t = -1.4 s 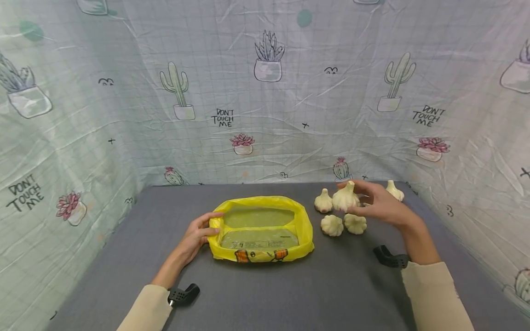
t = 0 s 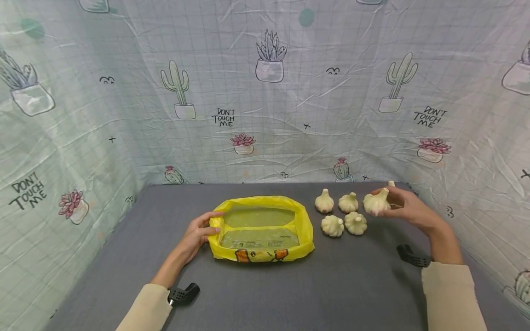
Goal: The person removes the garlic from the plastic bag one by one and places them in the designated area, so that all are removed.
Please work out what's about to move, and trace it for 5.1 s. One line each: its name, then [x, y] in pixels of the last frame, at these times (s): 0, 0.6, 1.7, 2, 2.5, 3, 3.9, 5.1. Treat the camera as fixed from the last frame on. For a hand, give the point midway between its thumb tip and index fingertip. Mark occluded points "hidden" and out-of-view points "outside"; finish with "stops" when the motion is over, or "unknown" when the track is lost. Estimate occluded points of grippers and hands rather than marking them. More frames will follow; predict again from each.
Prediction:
white garlic bulb: [376, 203] [385, 211] [382, 219] stops
right hand: [373, 203] [382, 211] [384, 217] stops

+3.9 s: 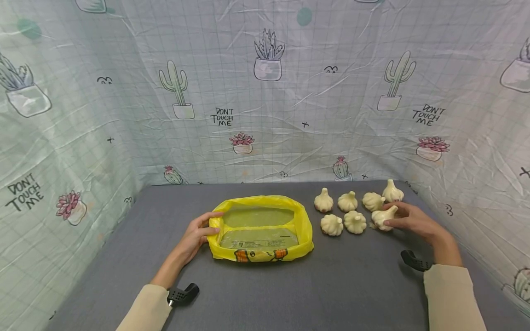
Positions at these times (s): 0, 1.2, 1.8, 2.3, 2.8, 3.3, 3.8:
left hand: [219, 221] [219, 222] [219, 221] [219, 220] [219, 220] [218, 219] [210, 215]
right hand: [382, 215] [384, 215] [387, 211] [391, 208] [397, 202] [400, 194] [397, 190]

